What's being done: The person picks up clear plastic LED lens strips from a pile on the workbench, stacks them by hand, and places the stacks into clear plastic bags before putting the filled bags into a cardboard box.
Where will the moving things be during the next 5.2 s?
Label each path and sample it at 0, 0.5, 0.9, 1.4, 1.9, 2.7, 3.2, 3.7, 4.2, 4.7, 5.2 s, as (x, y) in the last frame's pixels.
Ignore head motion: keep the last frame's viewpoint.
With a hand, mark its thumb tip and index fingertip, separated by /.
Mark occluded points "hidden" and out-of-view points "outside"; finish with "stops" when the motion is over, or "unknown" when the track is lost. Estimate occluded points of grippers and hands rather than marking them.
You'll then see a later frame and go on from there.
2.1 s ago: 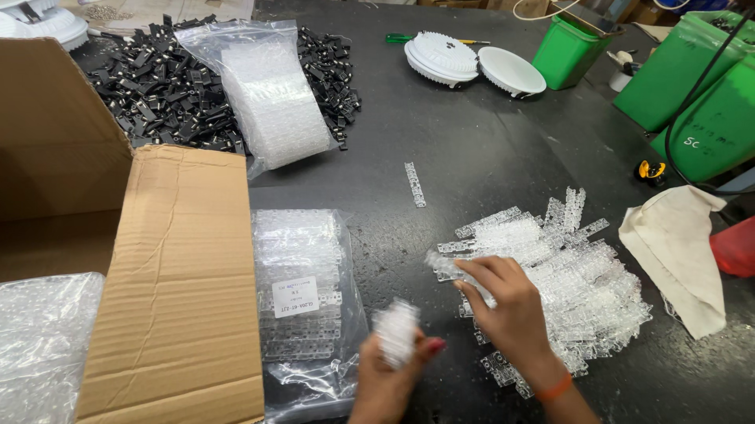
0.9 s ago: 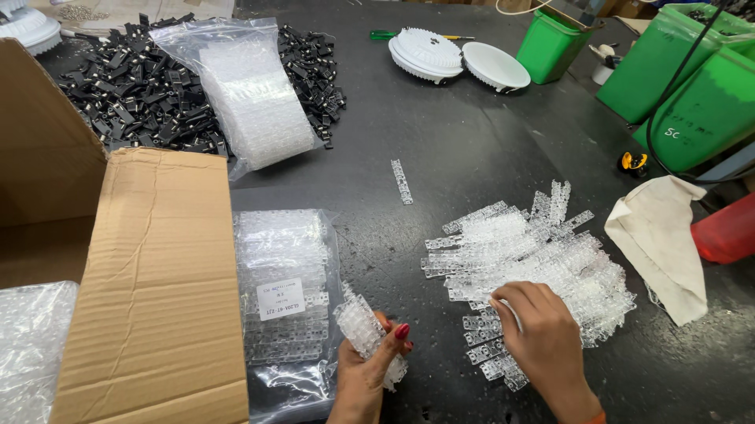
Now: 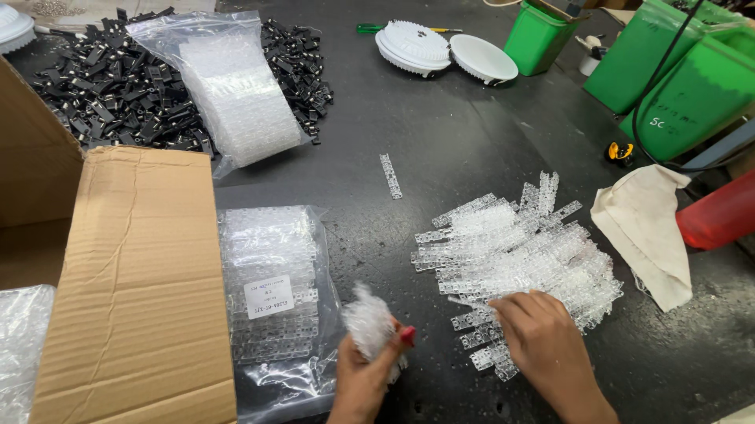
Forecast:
thick stack of clear lens strips: (370, 326) (367, 334) (390, 333) (366, 338) (363, 340) (363, 334) (374, 333) (384, 321) (362, 329) (395, 361) (368, 343)
left hand: (406, 332)/(401, 323) (406, 335)/(391, 317) (419, 349)/(410, 327) (405, 335)/(388, 322) (405, 340)/(388, 320) (404, 333)/(386, 322) (416, 345)/(400, 327) (421, 336)/(401, 312) (406, 336)/(387, 316) (439, 368)/(423, 342) (410, 355)/(397, 335)
right hand: (497, 317)/(493, 301) (440, 350)/(437, 334) (489, 311)/(488, 298) (486, 313)/(488, 302) (410, 360)/(411, 349) (481, 293)/(478, 285) (465, 309)/(465, 293) (488, 290)/(486, 280) (406, 366)/(406, 352) (484, 391)/(468, 372) (515, 348)/(513, 330)

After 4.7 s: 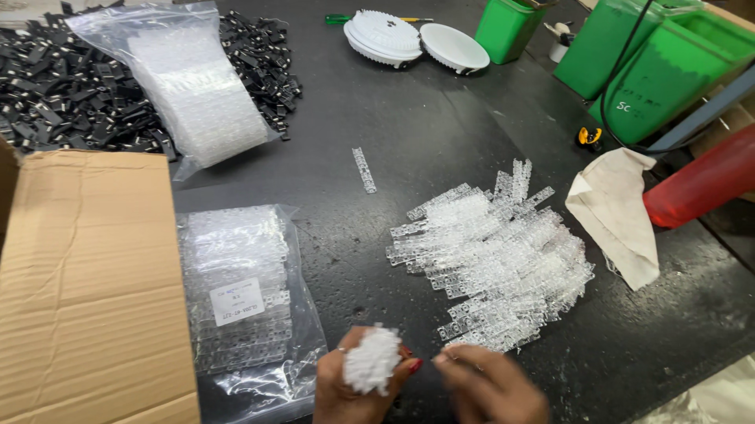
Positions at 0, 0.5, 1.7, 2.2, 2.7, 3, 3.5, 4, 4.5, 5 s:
thick stack of clear lens strips: (372, 359) (345, 343) (337, 333) (348, 346) (362, 343) (361, 341) (347, 337) (351, 338) (360, 347) (352, 338)
clear lens strip: hidden hidden hidden (467, 310) (415, 363) (415, 366) (397, 341) (429, 338) hidden hidden
left hand: (416, 363)/(399, 338) (388, 352)/(374, 333) (365, 326)/(362, 312) (376, 339)/(367, 326) (408, 361)/(399, 334) (401, 358)/(391, 334) (386, 346)/(375, 327) (390, 345)/(376, 325) (404, 367)/(391, 336) (396, 357)/(382, 337)
right hand: (460, 382)/(444, 365) (489, 339)/(487, 321) (471, 341)/(464, 321) (484, 318)/(481, 300) (426, 355)/(424, 327) (427, 355)/(421, 336) (412, 363)/(400, 346) (439, 350)/(427, 334) (428, 361)/(422, 349) (504, 352)/(501, 338)

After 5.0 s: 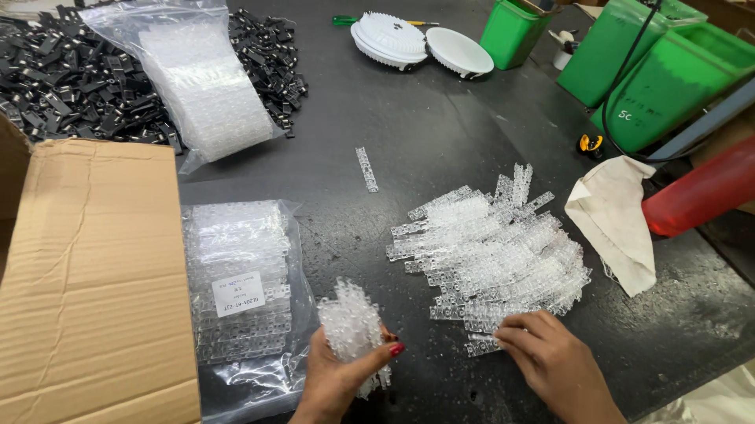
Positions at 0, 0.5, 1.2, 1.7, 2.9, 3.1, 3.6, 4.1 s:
thick stack of clear lens strips: (353, 330) (384, 340) (389, 371) (387, 359) (431, 342) (413, 353) (367, 366) (339, 394)
labelled clear bag of lens strips: (245, 306) (245, 306) (245, 306) (245, 306) (245, 306) (241, 306) (264, 272) (269, 272)
left hand: (396, 349)/(382, 329) (428, 361)/(413, 331) (385, 374)/(376, 343) (393, 366)/(394, 341) (349, 412)/(330, 350) (226, 406)/(238, 382) (311, 329)/(312, 327) (337, 320)/(341, 311)
right hand: (502, 346)/(500, 333) (438, 350)/(433, 335) (370, 368)/(384, 328) (401, 352)/(387, 319) (439, 315)/(416, 310) (410, 348)/(380, 343) (365, 336)/(333, 340) (335, 314)/(304, 315)

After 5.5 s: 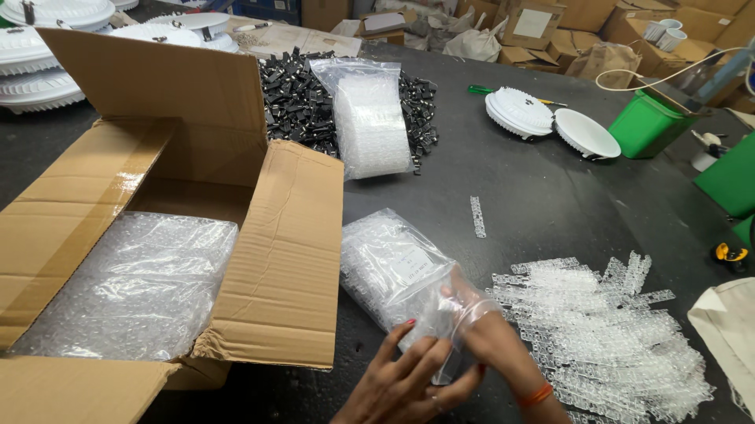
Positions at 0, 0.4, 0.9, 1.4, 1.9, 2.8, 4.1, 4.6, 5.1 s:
labelled clear bag of lens strips: (403, 285) (403, 265) (421, 234) (297, 244) (306, 250) stops
clear lens strip: hidden hidden hidden hidden hidden hidden outside (573, 396) (541, 386)
left hand: (448, 385)/(458, 367) (398, 314)/(398, 318) (377, 131)/(372, 137) (240, 161)/(264, 147) (383, 118)/(404, 88) (533, 346)/(538, 330) (478, 363)/(488, 355) (466, 344)/(474, 363) (506, 377)/(506, 365)
right hand: (458, 273)/(437, 295) (476, 314)/(467, 281) (500, 186)/(499, 177) (381, 203)/(357, 163) (555, 350)/(543, 319) (566, 411)/(579, 399) outside/(498, 418) (588, 418)/(595, 401) (554, 413)/(549, 393)

